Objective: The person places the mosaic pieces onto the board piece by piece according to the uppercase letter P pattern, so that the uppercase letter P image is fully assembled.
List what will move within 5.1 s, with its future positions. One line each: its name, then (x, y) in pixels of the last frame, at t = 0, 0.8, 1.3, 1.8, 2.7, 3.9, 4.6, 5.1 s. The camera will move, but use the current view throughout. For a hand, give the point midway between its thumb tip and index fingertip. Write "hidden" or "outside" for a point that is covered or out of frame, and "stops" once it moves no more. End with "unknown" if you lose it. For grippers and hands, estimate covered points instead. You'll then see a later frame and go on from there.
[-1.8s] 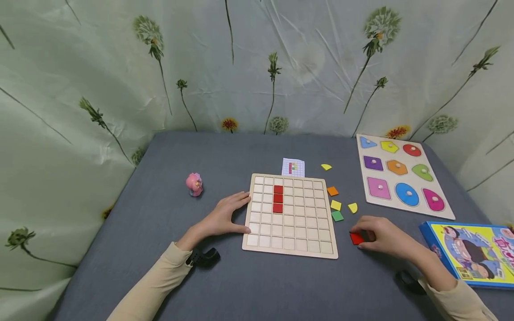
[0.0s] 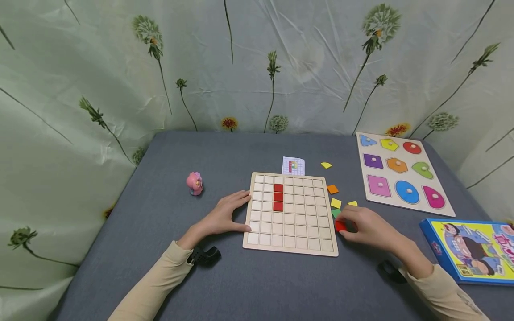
red square tile: (340, 226) (318, 222) (306, 220) (295, 217) (283, 217) (278, 216) stops
right hand: (337, 231) (314, 226) (301, 224) (291, 221) (280, 220) (275, 219) (291, 217) (310, 213)

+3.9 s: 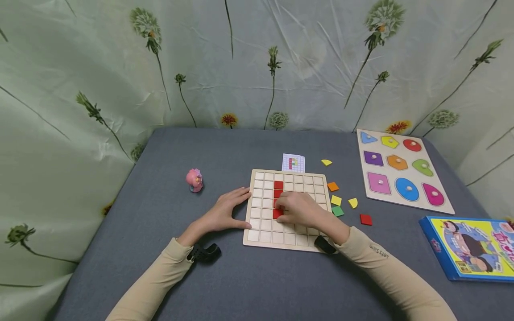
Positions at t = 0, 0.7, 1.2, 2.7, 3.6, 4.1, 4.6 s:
red square tile: (366, 219) (366, 219) hidden (365, 219) (361, 218) (357, 217) (349, 216)
right hand: (276, 217) (292, 215) (310, 211) (360, 217) (360, 222) (355, 220) (348, 218)

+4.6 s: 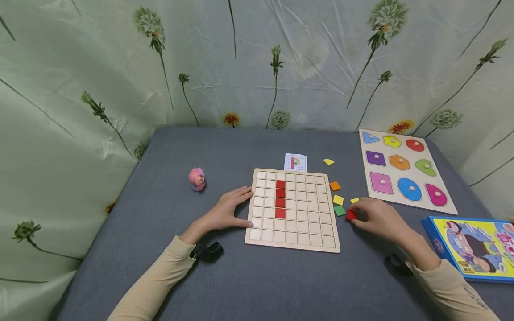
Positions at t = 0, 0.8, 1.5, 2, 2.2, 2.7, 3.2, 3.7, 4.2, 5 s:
red square tile: (351, 216) (338, 216) (316, 218) (299, 221) (295, 221) (287, 224) (281, 225) stops
right hand: (350, 218) (335, 220) (315, 221) (297, 224) (292, 225) (284, 226) (278, 228) (276, 227) (276, 228) (290, 214)

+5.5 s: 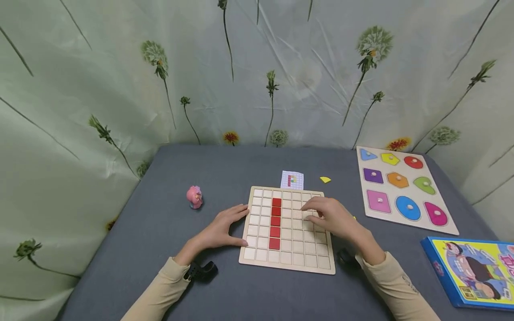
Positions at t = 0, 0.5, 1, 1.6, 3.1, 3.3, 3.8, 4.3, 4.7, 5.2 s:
orange square tile: (330, 202) (330, 202) (330, 204) (331, 206) (327, 202) (323, 201) (316, 200) (307, 199) (301, 200) (295, 200)
right hand: (303, 216) (322, 203) (328, 205) (328, 207) (324, 203) (320, 203) (311, 201) (303, 200) (296, 202) (291, 202)

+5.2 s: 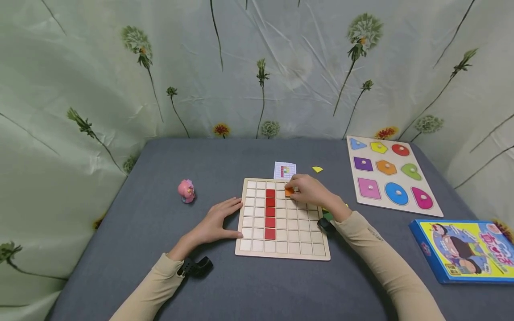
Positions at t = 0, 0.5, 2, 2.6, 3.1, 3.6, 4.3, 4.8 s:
right hand: (285, 194) (278, 195) (301, 196) (317, 206) (325, 211) (326, 221) stops

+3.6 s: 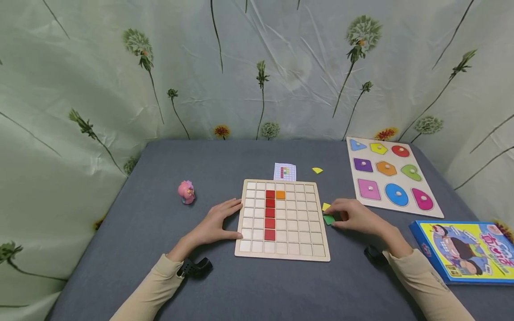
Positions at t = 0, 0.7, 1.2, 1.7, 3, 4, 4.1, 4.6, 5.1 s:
green square tile: (329, 220) (333, 220) (331, 217) (324, 213) (299, 210) (286, 212) (285, 213) (281, 212) (281, 213)
right hand: (326, 221) (330, 222) (328, 220) (320, 217) (296, 214) (283, 216) (281, 216) (278, 215) (276, 216)

